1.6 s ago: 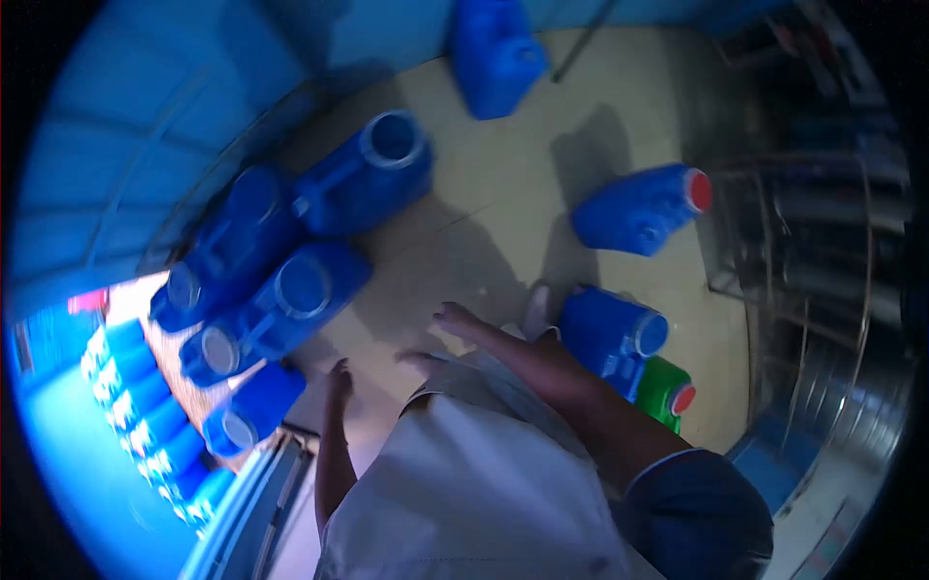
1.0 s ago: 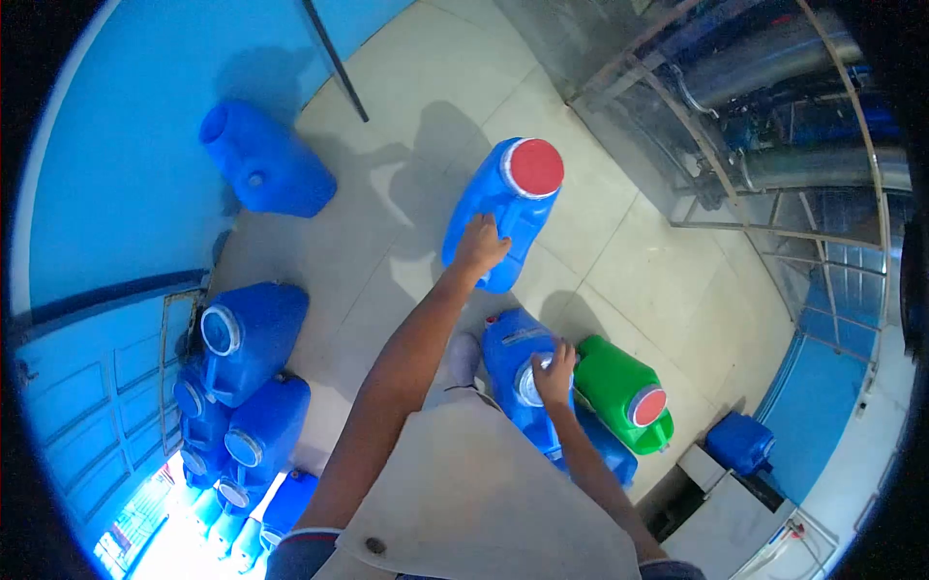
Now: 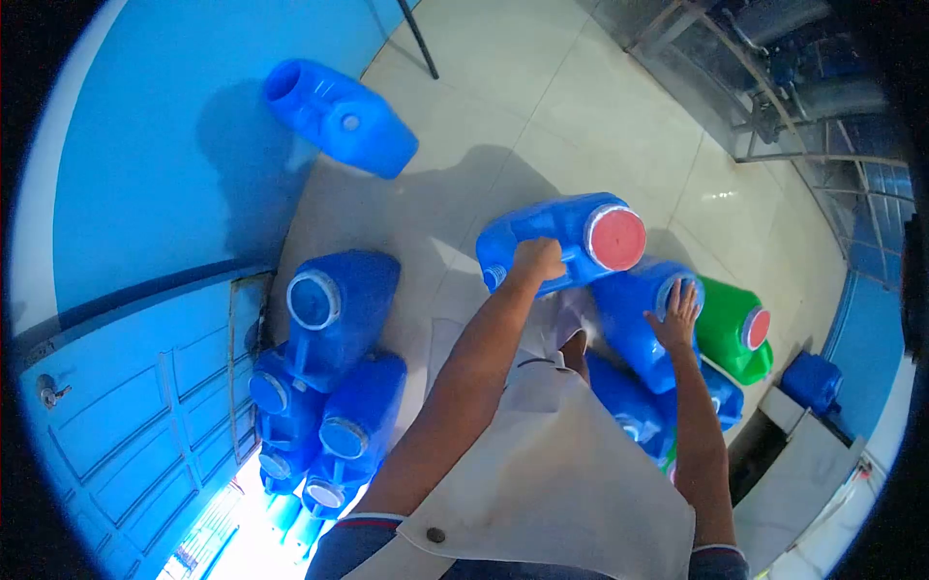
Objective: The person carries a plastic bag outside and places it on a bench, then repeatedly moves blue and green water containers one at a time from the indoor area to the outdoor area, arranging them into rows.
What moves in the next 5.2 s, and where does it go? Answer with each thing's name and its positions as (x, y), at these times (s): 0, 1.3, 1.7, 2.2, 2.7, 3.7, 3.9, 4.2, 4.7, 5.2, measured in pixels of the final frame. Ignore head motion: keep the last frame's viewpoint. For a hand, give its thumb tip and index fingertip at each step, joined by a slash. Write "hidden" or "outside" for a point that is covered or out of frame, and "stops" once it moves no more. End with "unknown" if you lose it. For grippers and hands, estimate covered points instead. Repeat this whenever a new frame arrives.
blue water container with red cap: (559, 244) (498, 354) stops
blue water container with blue cap: (627, 409) (627, 409) (637, 395) (607, 393) (530, 397) (429, 437) (436, 447) (447, 438) stops
blue water container with blue cap: (646, 319) (646, 319) (646, 319) (646, 319) (646, 319) (646, 319) (682, 302) (677, 278) (673, 286) (595, 346)
left hand: (555, 265)/(549, 258) (585, 330)/(600, 313) (721, 335)/(733, 335) (716, 312)/(719, 310) (718, 330)/(733, 336) (715, 362)/(718, 352) (719, 366)/(726, 352) (712, 325)/(719, 315) (722, 284)/(714, 258) (660, 372)/(665, 371)
right hand: (650, 315)/(683, 280) (668, 446)/(678, 435) (666, 434)/(664, 431) (633, 443)/(632, 439) (541, 462)/(538, 453) (432, 513)/(435, 512) (468, 499)/(468, 500) (673, 389)/(668, 381) (718, 349)/(716, 346) (606, 403)/(603, 399)

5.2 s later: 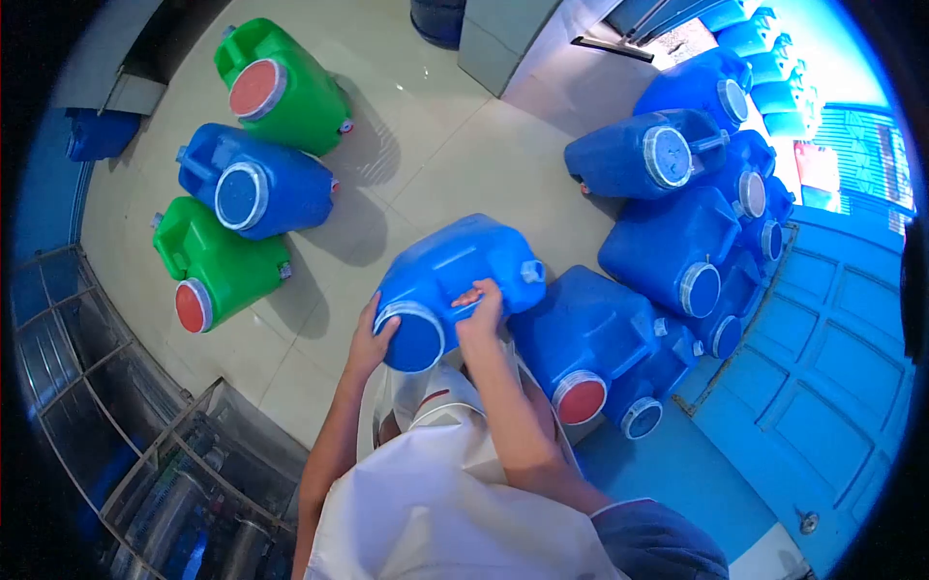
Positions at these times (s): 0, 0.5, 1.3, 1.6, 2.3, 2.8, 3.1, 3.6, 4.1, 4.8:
blue water container with blue cap: (457, 287) (586, 253) (551, 253) stops
green water container with red cap: (282, 87) (282, 87) (282, 87) (276, 88) (322, 89) (421, 133) (476, 154) (525, 173) (505, 174) (505, 174)
left hand: (399, 320)/(379, 294) (579, 280)/(537, 256) (213, 174)/(196, 192) (211, 179)/(195, 190) (213, 172)/(196, 183) (223, 133)/(194, 127) (394, 129)/(394, 141) (477, 200)/(465, 213) (180, 267)/(169, 259) (173, 275)/(158, 269)
right hand: (480, 282)/(485, 294) (635, 230)/(639, 241) (262, 63)/(256, 50) (238, 72)/(239, 73) (298, 75)/(305, 73) (408, 123)/(424, 131) (487, 152)/(497, 156) (568, 179)/(575, 180) (368, 157)/(386, 151) (200, 203)/(212, 200)

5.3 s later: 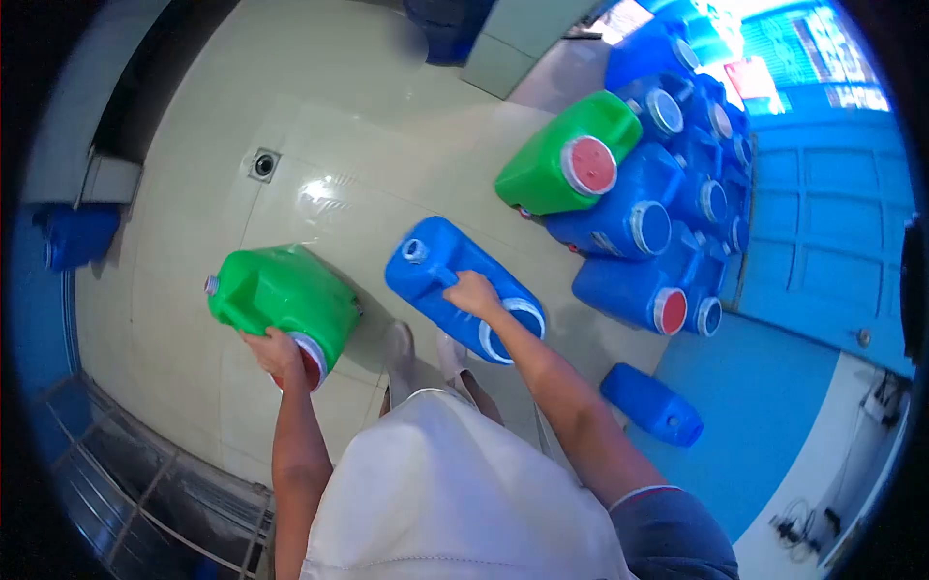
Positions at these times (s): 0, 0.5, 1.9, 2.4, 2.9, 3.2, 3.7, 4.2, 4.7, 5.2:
blue water container with blue cap: (464, 290) (557, 317) (564, 304) (565, 319) (581, 333) stops
green water container with red cap: (286, 309) (286, 297) (536, 235) (538, 272) stops
blue water container with pale cap: (653, 55) (653, 55) (653, 55) (653, 55) (653, 55) (653, 55) (653, 55) (653, 55) (678, 27) (676, 25)
left hand: (269, 331)/(245, 331) (243, 285)/(246, 292) (602, 240)/(598, 242) (627, 206)/(619, 188) unknown
right hand: (453, 293)/(459, 288) (607, 314)/(605, 320) (636, 297)/(632, 305) (623, 330)/(628, 338) (652, 187)/(643, 194) (683, 136)/(674, 143) outside outside outside/(721, 1) (713, 1)/(711, 9)

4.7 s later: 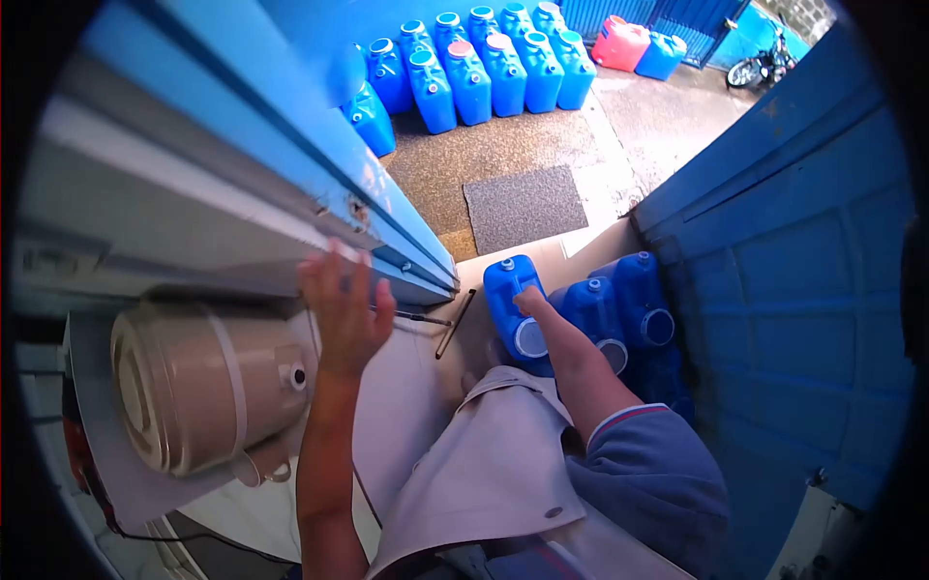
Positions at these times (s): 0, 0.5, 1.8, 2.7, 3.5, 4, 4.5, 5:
blue water container with pale cap: (520, 309) (518, 298) (535, 259) (581, 256) (581, 256) (582, 284) (569, 243) (557, 232)
left hand: (365, 279)/(336, 249) (459, 226)/(460, 210) (471, 146)/(463, 145) (614, 54)/(613, 58) (656, 182)/(656, 191) (659, 174)/(657, 178) (570, 238)/(571, 233) (554, 231)/(560, 230)
right hand: (518, 299)/(520, 306) (517, 286)/(525, 286) (539, 267)/(542, 266) (637, 209)/(631, 207) (575, 247)/(570, 246) (591, 276)/(586, 276) (581, 235)/(577, 234) (473, 149)/(472, 152)

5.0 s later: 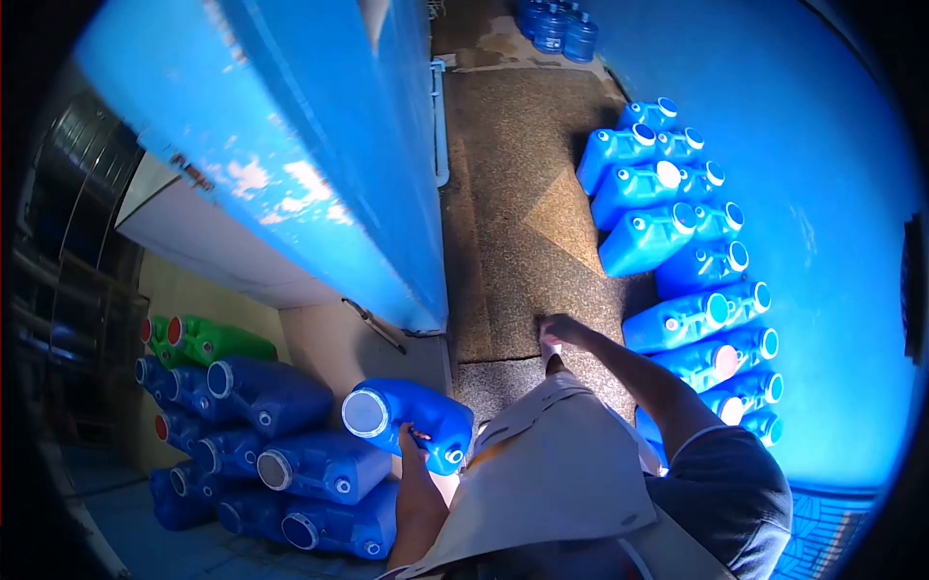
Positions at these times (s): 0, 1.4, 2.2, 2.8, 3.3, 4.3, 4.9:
blue water container with pale cap: (409, 423) (553, 202) (571, 107) (625, 95) (636, 98) stops
left hand: (413, 421)/(413, 428) (568, 187)/(566, 190) (582, 81)/(581, 82) (637, 70)/(636, 71) (642, 74)/(646, 66) (511, 127)/(507, 132) (518, 422)/(505, 414)
right hand: (546, 334)/(542, 333) (655, 187)/(662, 187) (638, 155)/(653, 165) (640, 153)/(653, 163) (646, 149)/(657, 159) (603, 116)/(602, 112) (551, 323)/(536, 318)

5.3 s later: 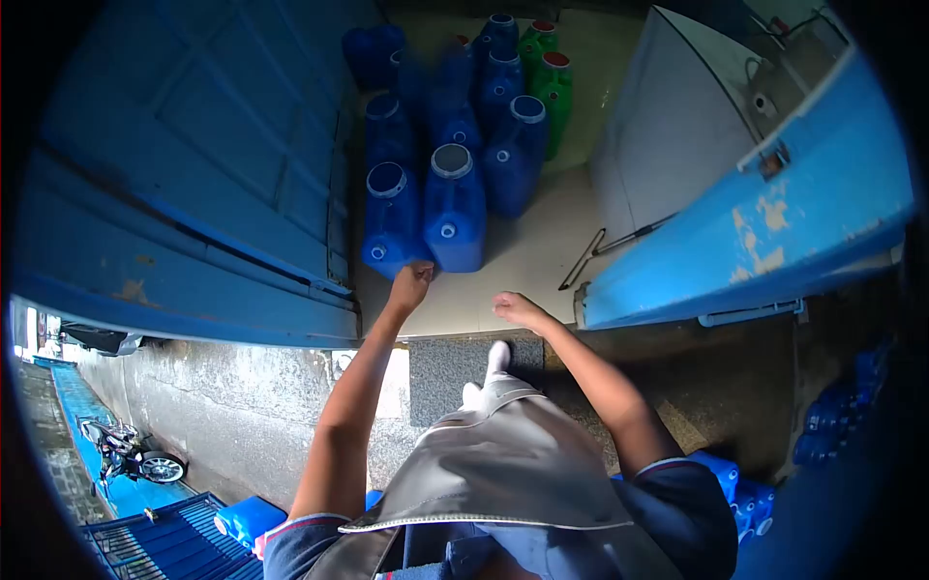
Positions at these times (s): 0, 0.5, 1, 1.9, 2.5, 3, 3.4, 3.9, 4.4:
blue water container with grey cap: (454, 207) (454, 195) (457, 215) (490, 309) (588, 353) (679, 397) (736, 406) (763, 428) (762, 450)
left hand: (428, 270)/(431, 264) (456, 186)/(450, 189) (463, 210)/(462, 215) (503, 321)/(501, 324) (605, 373)/(604, 373) (691, 411)/(689, 411) (752, 411)/(752, 409) (778, 432)/(777, 432) (777, 455)/(776, 454)
right hand: (497, 311)/(496, 302) (544, 286)/(547, 283) (549, 312)/(550, 309) (593, 425)/(596, 417) (635, 476)/(633, 474) (689, 494)/(687, 502) (743, 468)/(737, 478) (756, 466)/(752, 483) (753, 468)/(751, 484)

